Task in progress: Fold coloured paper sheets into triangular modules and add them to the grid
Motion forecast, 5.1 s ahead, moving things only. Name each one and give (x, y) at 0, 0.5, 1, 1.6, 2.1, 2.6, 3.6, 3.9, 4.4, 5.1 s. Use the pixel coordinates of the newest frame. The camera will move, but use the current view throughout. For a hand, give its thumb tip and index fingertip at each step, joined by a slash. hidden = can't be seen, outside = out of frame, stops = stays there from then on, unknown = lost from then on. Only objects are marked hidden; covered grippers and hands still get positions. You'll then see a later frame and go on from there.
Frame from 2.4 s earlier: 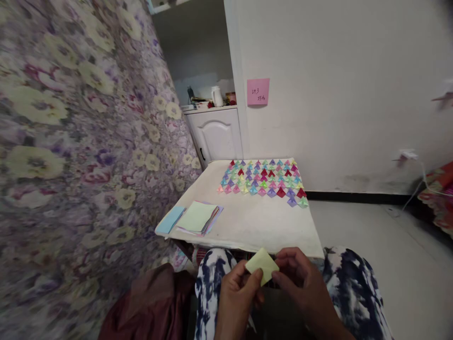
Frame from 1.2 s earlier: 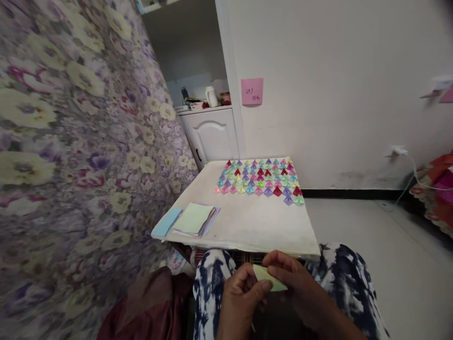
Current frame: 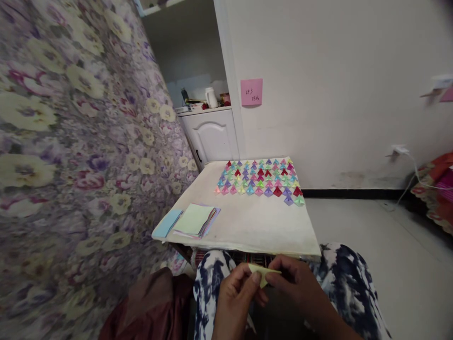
left hand: (262, 272)/(264, 280) (267, 275)/(264, 279) (266, 275)/(265, 283) (262, 274)/(267, 275) (261, 273)/(268, 264) (261, 272)/(260, 269) (264, 273)/(259, 279) (268, 274)/(265, 279) (266, 274)/(267, 286) (270, 278)/(270, 291)
right hand: (267, 276)/(272, 283) (270, 274)/(268, 267) (275, 274)/(269, 273) (274, 275)/(264, 278) (271, 277)/(262, 280) (267, 273)/(269, 283) (267, 273)/(269, 272) (268, 271)/(272, 275) (271, 269)/(273, 275) (273, 270)/(272, 268)

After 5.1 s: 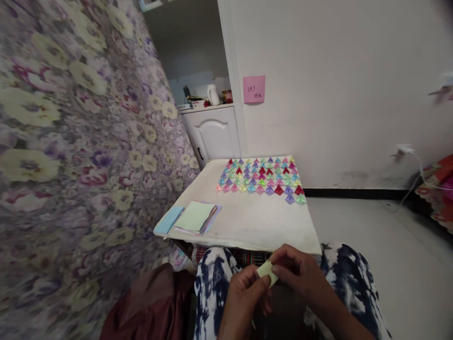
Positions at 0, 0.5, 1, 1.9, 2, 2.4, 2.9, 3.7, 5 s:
pale yellow origami paper: (268, 272) (266, 271) (268, 274) (265, 275) (263, 274) (259, 267) (263, 269) (262, 271) (270, 279)
left hand: (271, 275)/(270, 288) (270, 272)/(270, 288) (268, 275)/(275, 294) (266, 276)/(270, 285) (265, 276)/(269, 283) (258, 269)/(264, 269) (266, 270)/(269, 274) (269, 273)/(267, 280) (271, 281)/(270, 285)
right hand: (274, 268)/(272, 266) (272, 273)/(273, 277) (277, 275)/(274, 284) (276, 280)/(267, 285) (273, 275)/(267, 279) (269, 279)/(262, 270) (273, 264)/(270, 266) (270, 272)/(272, 276) (270, 269)/(274, 276)

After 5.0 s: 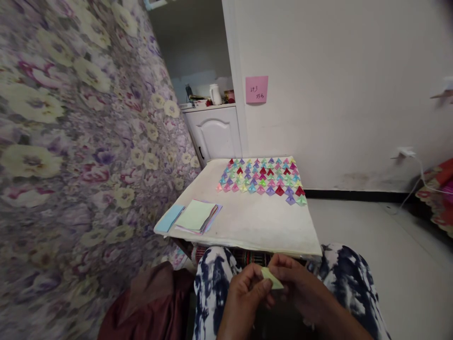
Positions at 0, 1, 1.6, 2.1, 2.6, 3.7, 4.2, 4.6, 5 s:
left hand: (272, 280)/(272, 284) (272, 278)/(266, 282) (267, 273)/(268, 278) (268, 278)/(269, 281) (269, 277)/(274, 282) (267, 280)/(268, 280) (267, 280)/(272, 280) (268, 278)/(264, 273) (268, 280)/(262, 277)
right hand: (271, 269)/(275, 276) (270, 272)/(269, 282) (269, 283)/(267, 280) (268, 282)/(263, 279) (269, 284)/(262, 274) (272, 275)/(271, 278) (273, 276)/(275, 278) (275, 276)/(271, 272) (276, 291)/(269, 282)

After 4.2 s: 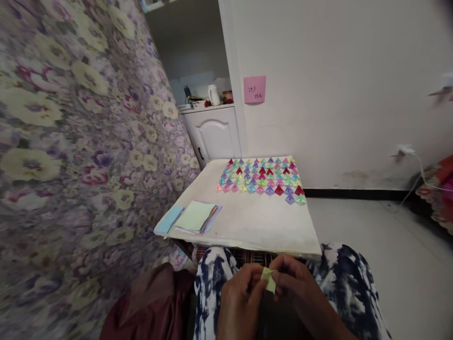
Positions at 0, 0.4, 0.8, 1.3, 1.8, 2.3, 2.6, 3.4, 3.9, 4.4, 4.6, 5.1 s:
left hand: (264, 280)/(270, 280) (266, 278)/(262, 273) (266, 280)/(260, 277) (259, 279)/(263, 288) (254, 278)/(262, 287) (257, 279)/(264, 289) (254, 278)/(263, 284) (250, 266)/(249, 271) (258, 268)/(257, 273) (260, 279)/(261, 273) (260, 283)/(263, 271) (258, 281)/(265, 282)
right hand: (271, 276)/(273, 278) (272, 276)/(269, 272) (274, 291)/(267, 282) (269, 282)/(269, 286) (269, 284)/(267, 286) (269, 285)/(267, 287) (270, 283)/(268, 285) (275, 284)/(274, 283) (276, 288)/(271, 288) (278, 291)/(272, 290) (276, 291)/(271, 289) (273, 286)/(271, 286)

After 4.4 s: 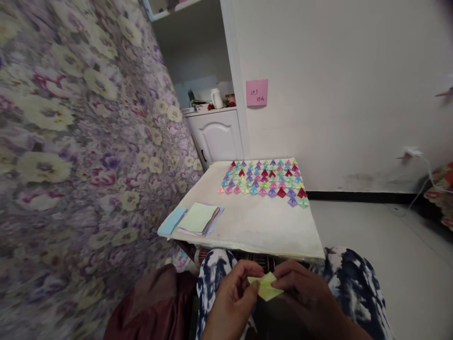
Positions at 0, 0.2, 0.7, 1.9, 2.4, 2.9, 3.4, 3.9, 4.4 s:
pale yellow origami paper: (267, 286) (266, 286) (267, 282) (265, 278) (265, 278) (265, 278) (264, 277) (263, 275) (262, 247)
left hand: (262, 282)/(263, 276) (263, 285)/(266, 273) (260, 284)/(267, 285) (260, 279)/(267, 287) (259, 280)/(268, 286) (257, 281)/(265, 285) (257, 281)/(264, 285) (257, 279)/(264, 282) (258, 251)/(263, 246)
right hand: (281, 294)/(275, 293) (279, 294)/(273, 292) (276, 290)/(273, 289) (275, 278)/(274, 283) (273, 276)/(272, 281) (279, 274)/(278, 279) (283, 286)/(273, 290) (282, 281)/(271, 284) (273, 249)/(268, 253)

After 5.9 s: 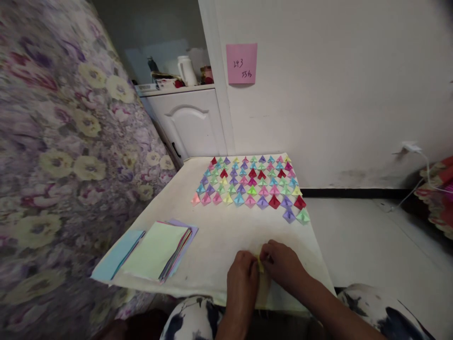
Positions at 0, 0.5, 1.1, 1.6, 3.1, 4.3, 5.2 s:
left hand: (253, 262)/(260, 267) (253, 264)/(260, 262) (253, 265)/(258, 267) (254, 263)/(258, 267) (253, 267)/(258, 256) (260, 272)/(257, 264) (259, 270)/(259, 262)
right hand: (268, 261)/(263, 262) (265, 259)/(262, 261) (268, 261)/(262, 261) (271, 261)/(264, 258) (267, 261)/(257, 246) (262, 265)/(256, 259) (261, 266)/(254, 255)

